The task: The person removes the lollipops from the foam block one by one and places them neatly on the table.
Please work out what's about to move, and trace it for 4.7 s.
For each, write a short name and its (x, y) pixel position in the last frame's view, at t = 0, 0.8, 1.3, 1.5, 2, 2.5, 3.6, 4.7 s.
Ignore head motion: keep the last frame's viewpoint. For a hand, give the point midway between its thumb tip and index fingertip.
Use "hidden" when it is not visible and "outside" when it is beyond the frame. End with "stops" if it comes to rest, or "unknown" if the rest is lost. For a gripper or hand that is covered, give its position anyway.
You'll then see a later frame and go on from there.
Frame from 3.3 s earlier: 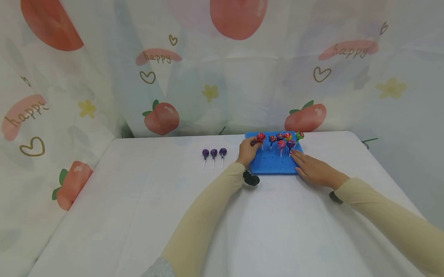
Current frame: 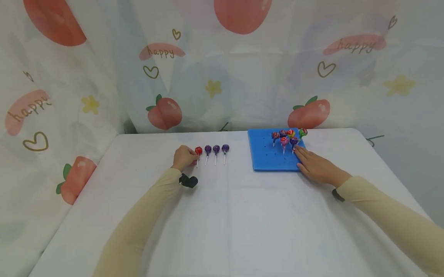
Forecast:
left hand: (207, 157) (206, 156) (202, 153) (200, 149) (212, 140) (233, 138) (261, 139) (281, 137)

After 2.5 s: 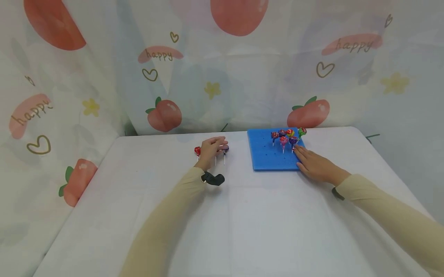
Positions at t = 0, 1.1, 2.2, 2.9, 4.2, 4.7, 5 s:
purple lollipop: (274, 136) (274, 136) (274, 136) (275, 138) (266, 133) stops
left hand: (233, 138) (260, 139) (280, 137) (280, 138) (276, 135) stops

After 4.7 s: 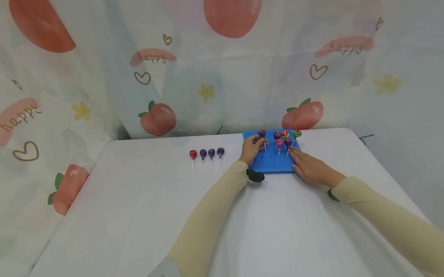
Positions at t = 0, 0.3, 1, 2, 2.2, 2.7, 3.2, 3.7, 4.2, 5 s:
purple lollipop: (262, 135) (259, 134) (241, 134) (197, 142) (190, 144) (181, 150) (182, 154) stops
left hand: (272, 137) (269, 137) (250, 139) (207, 147) (199, 149) (190, 154) (189, 158) stops

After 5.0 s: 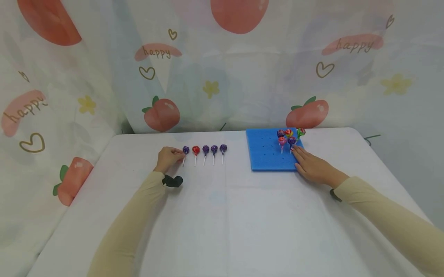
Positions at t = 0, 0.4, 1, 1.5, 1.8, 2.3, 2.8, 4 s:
left hand: (192, 154) (190, 150) (200, 140) (234, 140) (253, 142) (269, 144) (283, 144) (290, 147)

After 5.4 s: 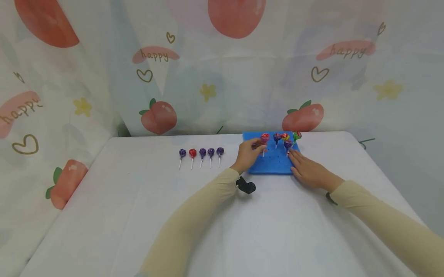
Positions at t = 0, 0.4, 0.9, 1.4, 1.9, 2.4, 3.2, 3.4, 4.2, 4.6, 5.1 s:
pink lollipop: (265, 138) (254, 141) (235, 142) (215, 140) (188, 138) (173, 147) (171, 154) stops
left hand: (274, 144) (262, 146) (243, 149) (225, 146) (198, 145) (182, 152) (179, 159) (180, 159) (173, 142) (198, 133) (240, 132)

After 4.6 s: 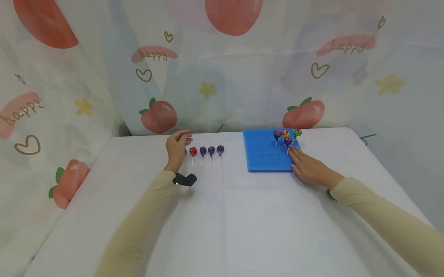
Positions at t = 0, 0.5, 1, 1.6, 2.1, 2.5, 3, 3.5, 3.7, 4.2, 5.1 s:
purple lollipop: (277, 135) (277, 135) (277, 135) (277, 135) (277, 135) (278, 137) (279, 138) (274, 134) (270, 130) (268, 131) (247, 134)
left hand: (197, 131) (239, 130) (266, 131) (277, 136) (282, 137) (284, 139) (286, 141) (284, 138) (281, 135) (278, 136) (255, 140)

